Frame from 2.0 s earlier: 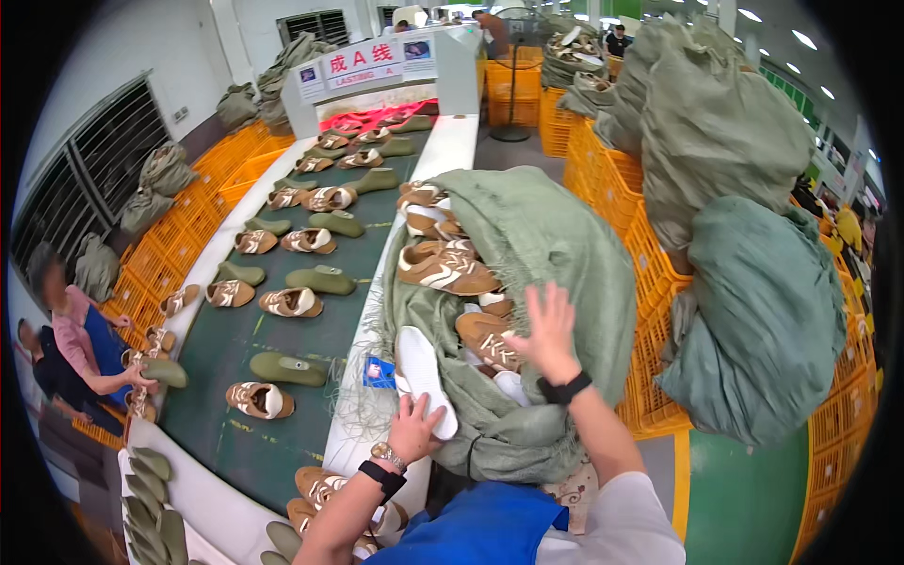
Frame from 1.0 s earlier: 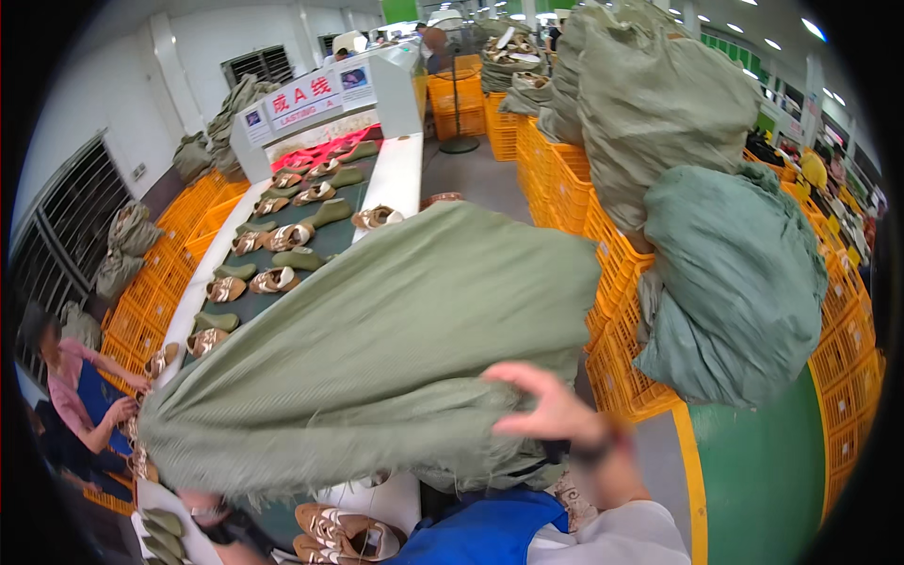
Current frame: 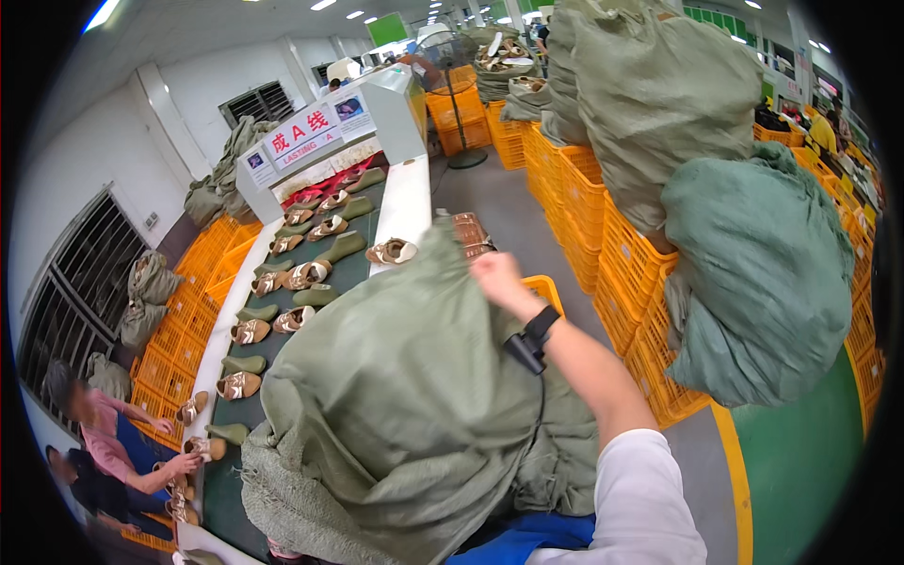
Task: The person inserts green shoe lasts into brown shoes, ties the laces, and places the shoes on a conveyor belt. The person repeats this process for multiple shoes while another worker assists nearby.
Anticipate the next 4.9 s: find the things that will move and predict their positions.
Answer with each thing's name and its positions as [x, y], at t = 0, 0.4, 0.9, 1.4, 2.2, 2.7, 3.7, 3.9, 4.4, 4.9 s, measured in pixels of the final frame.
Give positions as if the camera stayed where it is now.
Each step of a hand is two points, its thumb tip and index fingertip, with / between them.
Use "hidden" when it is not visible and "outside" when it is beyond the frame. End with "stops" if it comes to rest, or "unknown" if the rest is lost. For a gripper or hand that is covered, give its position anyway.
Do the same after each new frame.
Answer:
green woven sack: [417, 395] [437, 356] [474, 315] [253, 557] stops
brown shoe with white stripes: hidden hidden hidden [329, 471] [346, 438] [323, 529] outside stops
brown shoe with white stripes: hidden hidden [460, 475] [460, 475] [460, 475] [460, 475] [478, 459] [468, 463] [335, 549] outside
left hand: [268, 453]/[276, 448] [319, 358]/[332, 352] [412, 334]/[417, 320] [371, 549]/[362, 525] outside outside [435, 560]/[397, 532] [427, 547]/[389, 524] outside outside
right hand: [474, 268]/[473, 271] [523, 276]/[535, 258] [621, 236]/[618, 233] [520, 410]/[506, 390] [353, 485]/[351, 484] [291, 478]/[282, 462] [429, 514]/[409, 501] [419, 508]/[399, 492] outside/[320, 521] outside

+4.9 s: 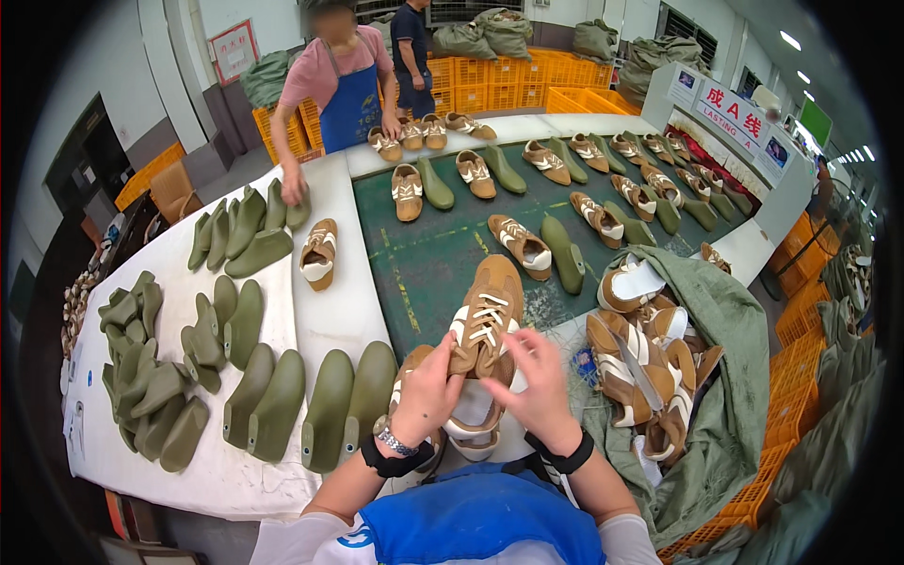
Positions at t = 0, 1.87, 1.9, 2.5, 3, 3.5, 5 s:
brown shoe with white stripes: [483, 339] [453, 302] [455, 293] [433, 261] [457, 255] stops
green shoe last: [326, 410] [326, 410] [326, 410] [332, 410] [336, 308] [506, 293] [522, 276]
green shoe last: [277, 405] [277, 405] [277, 405] [277, 405] [277, 405] [277, 405] [415, 289]
left hand: [459, 372]/[451, 332] [377, 357]/[367, 324] [357, 360]/[347, 328] [330, 448]/[307, 429] [328, 349]/[328, 336] [346, 381]/[348, 365] [436, 312]/[427, 295]
right hand: [492, 379]/[506, 334] [497, 376]/[495, 353] [503, 365]/[501, 342] [451, 293]/[452, 277] [385, 330]/[376, 331] [523, 279]/[519, 286] [574, 423]/[575, 406]

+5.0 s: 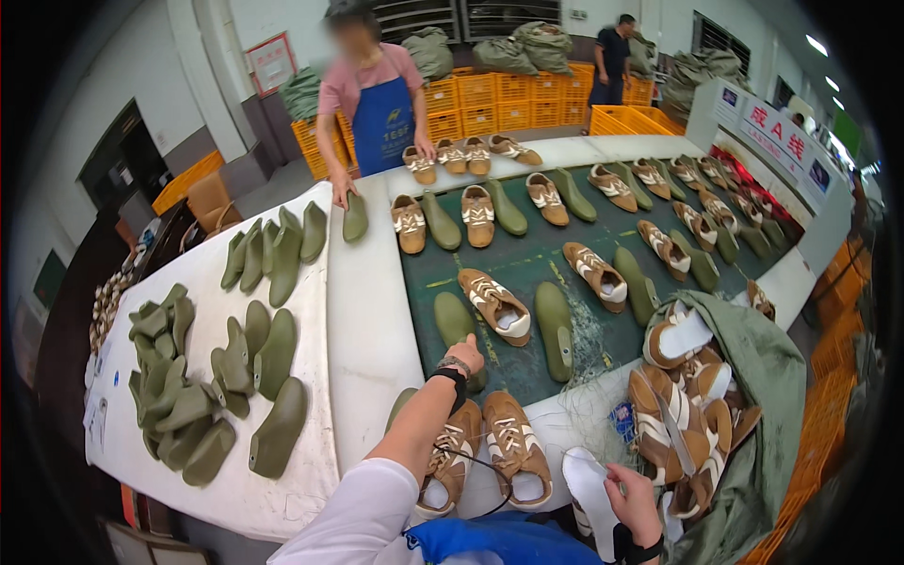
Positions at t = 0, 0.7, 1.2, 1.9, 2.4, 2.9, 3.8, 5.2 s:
brown shoe with white stripes: [592, 497] [614, 518] [614, 518] [614, 518] [614, 518] [614, 518] [614, 518] hidden
green shoe last: [456, 332] [500, 369] stops
brown shoe with white stripes: [516, 448] [520, 451] [566, 429] [532, 423] [530, 432] [525, 438] [518, 452] [522, 414]
left hand: [477, 355]/[469, 335] [459, 470]/[472, 440] [500, 449]/[494, 407] [500, 466]/[494, 430] [503, 467]/[501, 443] [488, 468]/[495, 441] [499, 485]/[514, 484] [499, 482]/[507, 436]
right hand: [608, 484]/[611, 468] [539, 506]/[545, 483] [570, 512]/[583, 476] [536, 478]/[534, 457] [529, 480]/[515, 464] [522, 483]/[510, 466] [558, 445]/[565, 422] [547, 430]/[545, 414]

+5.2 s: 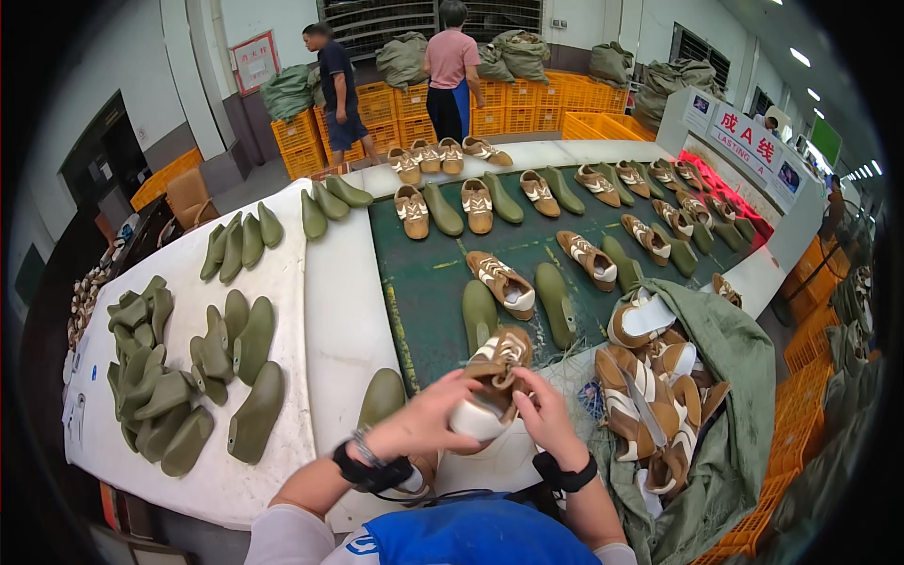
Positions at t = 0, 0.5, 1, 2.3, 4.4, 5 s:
brown shoe with white stripes: hidden [548, 449] [574, 449] [567, 446] [315, 243] [315, 243]
brown shoe with white stripes: [492, 381] [414, 263] [466, 314] [458, 272] stops
brown shoe with white stripes: [650, 395] [650, 395] [650, 395] [650, 395] [619, 375] [322, 263]
left hand: [472, 446]/[477, 400] [423, 302]/[415, 290] [410, 365]/[426, 344] [418, 376]/[430, 353] [521, 433]/[533, 417] [330, 289]/[337, 297]
right hand: [516, 397]/[514, 382] [541, 434]/[536, 424] [532, 361]/[557, 317] [553, 485]/[577, 446] [639, 430]/[658, 408] [622, 442]/[648, 415]

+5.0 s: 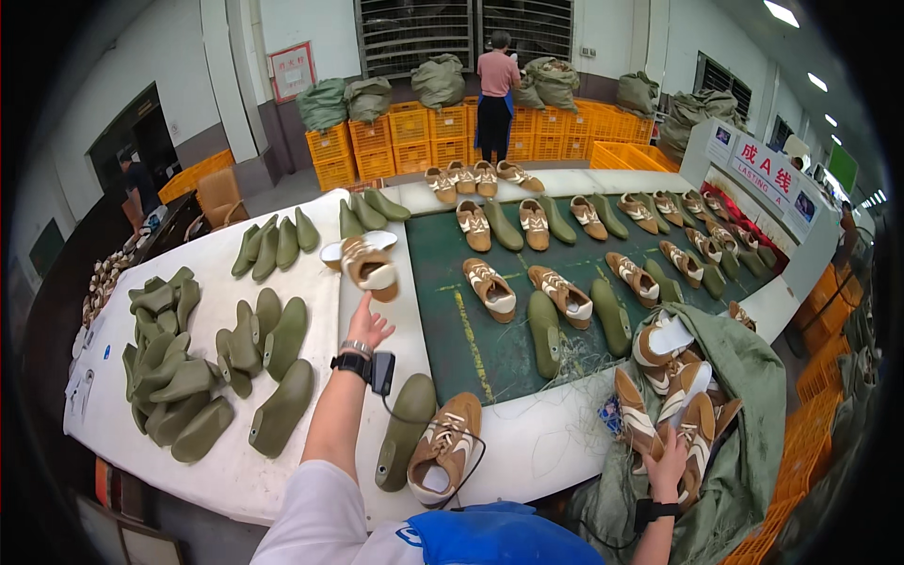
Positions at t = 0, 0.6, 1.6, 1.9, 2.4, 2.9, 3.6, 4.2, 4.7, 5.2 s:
brown shoe with white stripes: [369, 267] [326, 289] stops
brown shoe with white stripes: [638, 417] [659, 363] [494, 424] [451, 459] [492, 332] [509, 320] [480, 313] [372, 305] [459, 306] [479, 325]
left hand: [375, 294]/[378, 302] [564, 436]/[564, 392] [477, 404]/[486, 399] [442, 458]/[442, 448] [441, 341]/[451, 318] [469, 349]/[478, 327] [441, 340]/[447, 323] [353, 317]/[352, 303] [417, 328]/[418, 314] [421, 350]/[428, 334]
right hand: [646, 456]/[671, 430] [641, 419]/[661, 401] [626, 421]/[619, 427] [663, 373]/[658, 382] [557, 424]/[551, 405] [583, 367]/[584, 357] [576, 375]/[579, 358] [624, 438]/[619, 433] [506, 375]/[505, 345] [563, 366]/[561, 371]

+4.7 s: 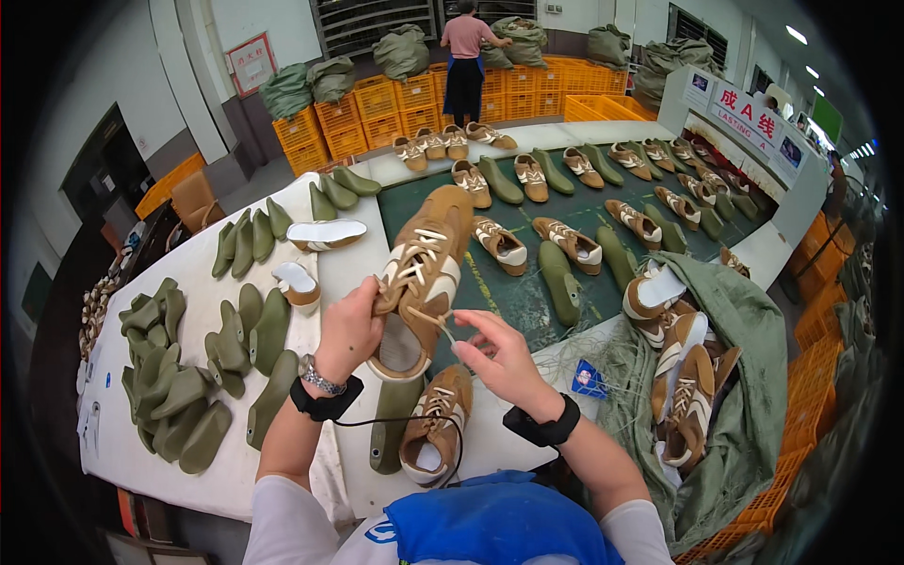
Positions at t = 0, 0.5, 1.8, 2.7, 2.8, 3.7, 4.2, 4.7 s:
brown shoe with white stripes: [422, 278] [442, 297] [341, 270] stops
brown shoe with white stripes: [688, 405] [688, 405] [688, 405] [742, 378] [741, 375] [585, 383] [565, 408] [562, 405]
left hand: [373, 309]/[373, 295] [380, 330]/[384, 314] [377, 322]/[378, 314] [515, 454]/[537, 423] [528, 459]/[551, 428] [560, 412]/[558, 395] [536, 426]/[536, 395] [541, 432]/[552, 416]
right hand: [462, 348]/[460, 317] [522, 334]/[520, 340] [614, 423]/[613, 407] [721, 403]/[738, 390] [730, 398]/[738, 385] [583, 413]/[582, 398] [564, 433]/[555, 429] [559, 431]/[556, 425]

